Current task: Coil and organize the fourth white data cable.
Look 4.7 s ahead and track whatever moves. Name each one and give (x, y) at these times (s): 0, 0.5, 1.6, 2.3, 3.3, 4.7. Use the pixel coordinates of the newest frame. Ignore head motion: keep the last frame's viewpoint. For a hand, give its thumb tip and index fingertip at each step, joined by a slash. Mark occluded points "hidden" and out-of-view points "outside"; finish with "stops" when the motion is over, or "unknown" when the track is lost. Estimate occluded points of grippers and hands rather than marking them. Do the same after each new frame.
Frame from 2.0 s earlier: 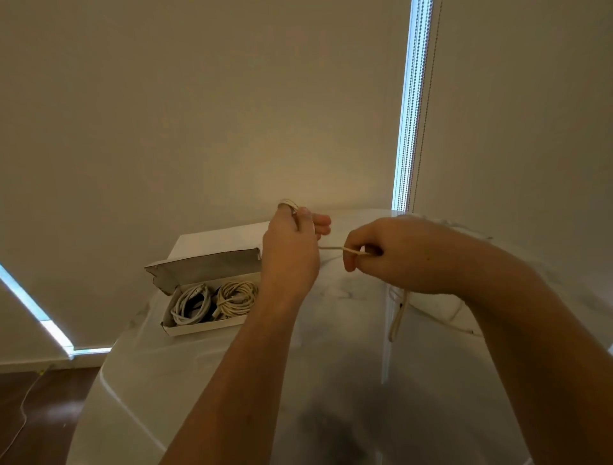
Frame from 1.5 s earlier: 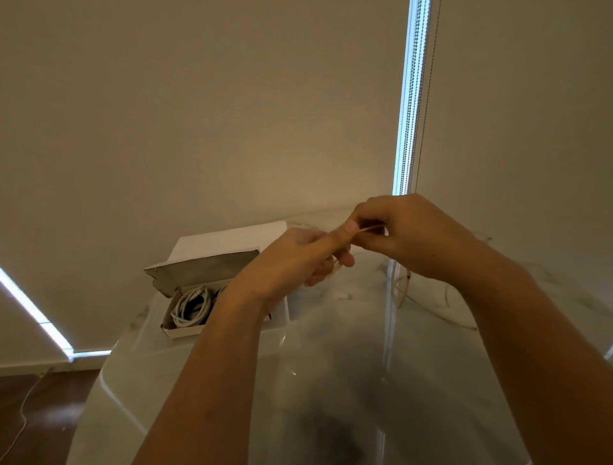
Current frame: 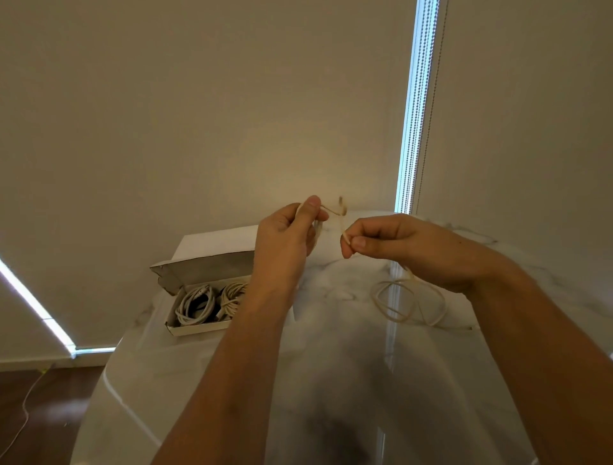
white data cable: (319, 219) (306, 217) (298, 210) (296, 205) (281, 209) (326, 229)
left hand: (313, 198)/(326, 220) (301, 196)/(315, 217) (309, 193)/(320, 213) (284, 192)/(298, 216) (273, 201)/(295, 204) (317, 198)/(338, 223)
right hand: (355, 241)/(342, 255) (355, 236)/(346, 235) (383, 215)/(369, 220) (369, 209)/(364, 231) (335, 300)/(329, 316) (375, 206)/(360, 215)

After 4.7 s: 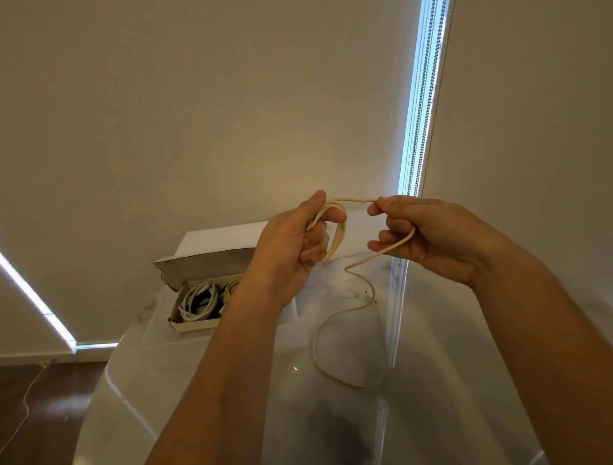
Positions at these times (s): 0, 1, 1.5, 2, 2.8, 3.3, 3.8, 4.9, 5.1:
white data cable: (330, 226) (291, 213) (313, 231) (347, 260) (316, 230) (284, 229) (351, 252) (299, 226) (287, 222)
left hand: (322, 195)/(344, 221) (282, 199)/(290, 194) (306, 214)/(323, 230) (342, 247)/(373, 268) (301, 206)/(327, 204) (272, 207)/(285, 201) (348, 224)/(369, 236) (286, 200)/(313, 197) (267, 198)/(285, 194)
right hand: (380, 204)/(365, 213) (356, 263)/(340, 265) (367, 223)/(366, 227) (402, 183)/(399, 178) (349, 234)/(337, 250) (345, 291)/(337, 302) (388, 165)/(379, 180) (341, 253)/(336, 258) (334, 255)/(328, 260)

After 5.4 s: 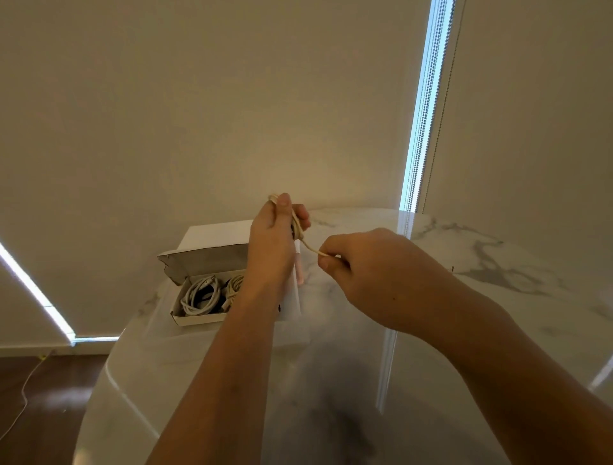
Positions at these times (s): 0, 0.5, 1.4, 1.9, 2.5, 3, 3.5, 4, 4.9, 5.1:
white data cable: (296, 223) (349, 258) (362, 240) (355, 228) (352, 232) (348, 230) (339, 234) (330, 239) (341, 210) (339, 210)
left hand: (283, 196)/(304, 205) (358, 229)/(369, 245) (356, 213)/(366, 241) (334, 203)/(354, 223) (329, 209)/(354, 219) (329, 196)/(349, 216) (319, 205)/(337, 228) (308, 212)/(326, 235) (313, 192)/(341, 208) (308, 191)/(337, 209)
right hand: (323, 249)/(322, 261) (367, 211)/(370, 212) (402, 203)/(389, 198) (384, 209)/(375, 212) (377, 206)/(354, 221) (344, 232)/(355, 212) (366, 208)/(373, 211) (395, 202)/(411, 205) (354, 235)/(352, 235) (359, 226)/(352, 223)

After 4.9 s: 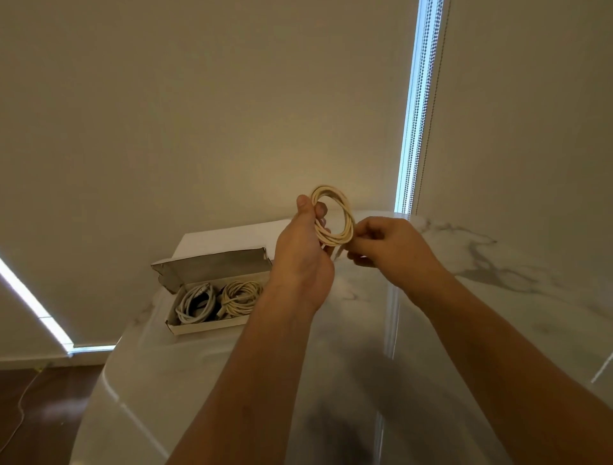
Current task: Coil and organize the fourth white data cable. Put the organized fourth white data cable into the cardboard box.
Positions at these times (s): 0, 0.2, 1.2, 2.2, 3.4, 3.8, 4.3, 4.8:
white data cable: (332, 216) (331, 215) (318, 221) (325, 231) (329, 232) (245, 289) (179, 292) (192, 290)
left hand: (304, 198)/(332, 213) (299, 197)/(328, 214) (290, 206)/(316, 220) (297, 216)/(324, 230) (309, 225)/(306, 216) (226, 292)/(222, 271) (166, 294)/(161, 285) (184, 300)/(176, 290)
right hand: (347, 239)/(344, 239) (351, 230)/(344, 227) (341, 222)/(332, 231) (331, 239)/(324, 247) (353, 225)/(344, 227) (265, 275)/(274, 280) (199, 289)/(200, 284) (215, 272)/(211, 264)

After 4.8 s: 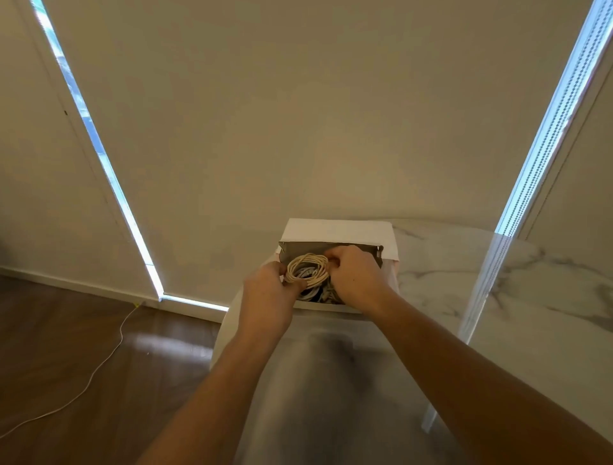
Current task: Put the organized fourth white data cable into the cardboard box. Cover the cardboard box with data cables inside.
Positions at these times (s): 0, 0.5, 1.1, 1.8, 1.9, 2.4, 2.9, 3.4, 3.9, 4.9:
white data cable: (307, 270) (315, 275) (315, 281) (316, 278) (317, 277) (314, 288) stops
left hand: (302, 277)/(295, 268) (309, 282)/(306, 270) (312, 286)/(301, 279) (311, 282)/(300, 278) (311, 280)/(300, 275) (296, 234)/(307, 245) (277, 236)/(273, 254) (288, 239)/(280, 256) (289, 237)/(282, 252) (288, 266)/(282, 268)
right hand: (330, 259)/(323, 250) (331, 263)/(327, 253) (332, 278)/(328, 278) (332, 273)/(327, 268) (336, 269)/(328, 265) (369, 220)/(361, 240) (379, 237)/(390, 266) (369, 241)/(383, 270) (369, 239)/(378, 267) (374, 270)/(378, 278)

